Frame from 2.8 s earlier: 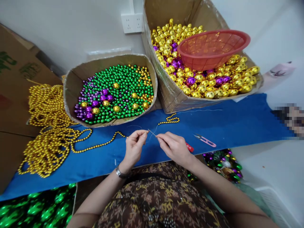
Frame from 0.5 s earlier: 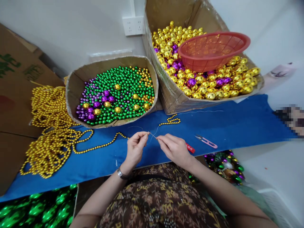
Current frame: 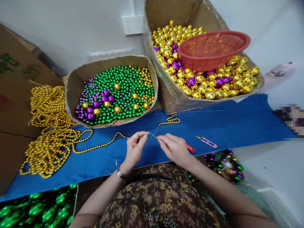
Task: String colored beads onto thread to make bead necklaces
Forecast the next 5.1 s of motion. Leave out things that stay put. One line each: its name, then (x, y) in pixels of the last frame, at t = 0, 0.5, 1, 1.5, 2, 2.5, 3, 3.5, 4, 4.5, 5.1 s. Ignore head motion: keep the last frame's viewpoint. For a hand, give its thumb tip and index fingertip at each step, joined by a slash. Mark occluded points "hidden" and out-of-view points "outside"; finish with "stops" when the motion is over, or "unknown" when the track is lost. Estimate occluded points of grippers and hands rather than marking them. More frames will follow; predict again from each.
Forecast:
long beading needle: (153, 135) (153, 135) (153, 136) (152, 138) (146, 144) (145, 133) (158, 122) hidden hidden hidden hidden
short gold bead strand with thread: (172, 120) (172, 120) (172, 120) (172, 120) (172, 120) (172, 120) (166, 127) (178, 131) (189, 134) (190, 143) (166, 120)
left hand: (147, 135)/(148, 134) (147, 136)/(148, 134) (148, 135)/(149, 134) (148, 133)/(149, 133) (139, 129)/(139, 133) (138, 133)/(138, 136) (142, 134)/(142, 136) (152, 107)/(149, 112) (212, 12)/(209, 30) (177, 86)/(168, 97) (136, 134)/(138, 131)
right hand: (159, 140)/(156, 139) (159, 141)/(156, 139) (159, 141)/(156, 139) (156, 141)/(153, 140) (151, 147)/(146, 142) (157, 134)/(152, 131) (163, 106)/(162, 108) unknown

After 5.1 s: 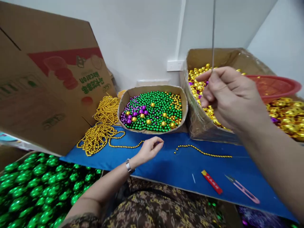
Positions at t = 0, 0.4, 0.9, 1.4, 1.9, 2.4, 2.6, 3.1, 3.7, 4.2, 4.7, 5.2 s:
long beading needle: (213, 37) (174, 85) (172, 101) (182, 104) (187, 107) (195, 106) (198, 113) (193, 125) (178, 135) stops
left hand: (162, 143)/(163, 142) (134, 114)/(131, 109) (153, 116)/(152, 112) (152, 111)/(153, 111) (160, 105)/(160, 104) (162, 114)/(164, 113) (168, 128)/(172, 126) (163, 122)/(166, 120) (156, 121)/(159, 118) (156, 120)/(157, 115) (161, 128)/(162, 129) (165, 125)/(168, 127)
right hand: (206, 75)/(198, 81) (185, 103)/(178, 106) (183, 118)/(177, 119) (190, 121)/(184, 122) (194, 121)/(188, 123) (201, 119)/(193, 118) (204, 127)/(197, 127) (200, 140)/(194, 139) (188, 146)/(183, 143) (190, 147)/(185, 143) stops

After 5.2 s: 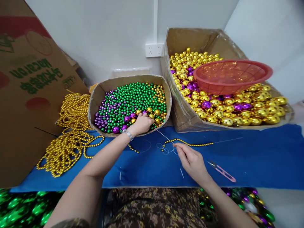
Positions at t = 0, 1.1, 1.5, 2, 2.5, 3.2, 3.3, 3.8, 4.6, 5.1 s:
long beading needle: (164, 136) (163, 145) (162, 139) (158, 139) (158, 142) (158, 146) (158, 146) (158, 149) (157, 140) (154, 143)
small green bead: hidden (155, 140) (170, 145) (167, 147) (165, 148) (164, 150) (164, 150) (161, 152) (165, 151) (163, 153)
large gold bead: hidden (137, 129) (144, 125) (140, 128) (146, 133) (147, 139) (147, 140) (151, 144) (160, 146) (158, 148)
left hand: (150, 123)/(152, 125) (153, 137)/(155, 133) (145, 126)/(146, 121) (137, 125)/(142, 120) (143, 131)/(147, 127) (148, 140)/(148, 133) (148, 140)/(148, 133) (152, 146)/(152, 138) (113, 121)/(114, 120) (110, 122)/(113, 122)
right hand: (179, 149)/(174, 145) (172, 152)/(167, 149) (175, 151)/(171, 148) (172, 152)/(168, 149) (170, 152)/(165, 150) (168, 154)/(164, 151) (169, 155)/(164, 151) (166, 155)/(162, 151) (168, 154)/(165, 154) (167, 157)/(164, 157)

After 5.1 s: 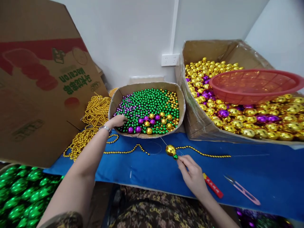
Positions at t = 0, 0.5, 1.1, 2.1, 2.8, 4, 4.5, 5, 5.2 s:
long beading needle: (167, 145) (165, 146) (161, 147) (158, 147) (154, 147) (156, 153) (165, 160) stops
small green bead: (175, 156) (174, 157) (171, 158) (168, 158) (165, 158) (166, 161) (172, 166) stops
large gold bead: (171, 150) (169, 151) (165, 152) (162, 152) (158, 152) (160, 157) (167, 161) stops
small purple bead: hidden hidden hidden hidden (142, 138) (153, 149) (163, 157) stops
left hand: (126, 122)/(128, 122) (125, 121)/(127, 121) (123, 120)/(125, 117) (126, 125)/(128, 124) (141, 135)/(142, 135) (152, 147)/(152, 145) (162, 155)/(163, 153) (161, 152)/(161, 152) (161, 152)/(161, 152)
right hand: (179, 160)/(175, 161) (178, 161)/(174, 161) (175, 162)/(170, 161) (172, 161)/(168, 160) (169, 163)/(166, 161) (172, 166)/(167, 163) (176, 169)/(172, 160) stops

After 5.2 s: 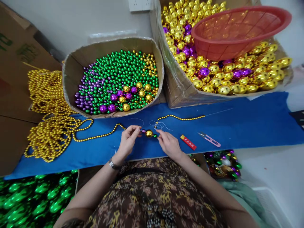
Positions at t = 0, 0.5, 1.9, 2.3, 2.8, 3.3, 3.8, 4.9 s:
long beading needle: (147, 133) (148, 134) (291, 113) hidden hidden (221, 120) (190, 112) (151, 125)
large gold bead: (149, 134) (151, 135) hidden hidden (148, 125) stops
left hand: (140, 128)/(141, 128) (141, 129)/(142, 129) (154, 130)/(161, 128) (154, 132)/(156, 127) (153, 143)/(156, 136) (153, 135)/(153, 134) (131, 143)/(135, 140) (111, 104)/(111, 102)
right hand: (160, 138)/(155, 131) (161, 138)/(157, 132) (240, 139)/(230, 133) unknown

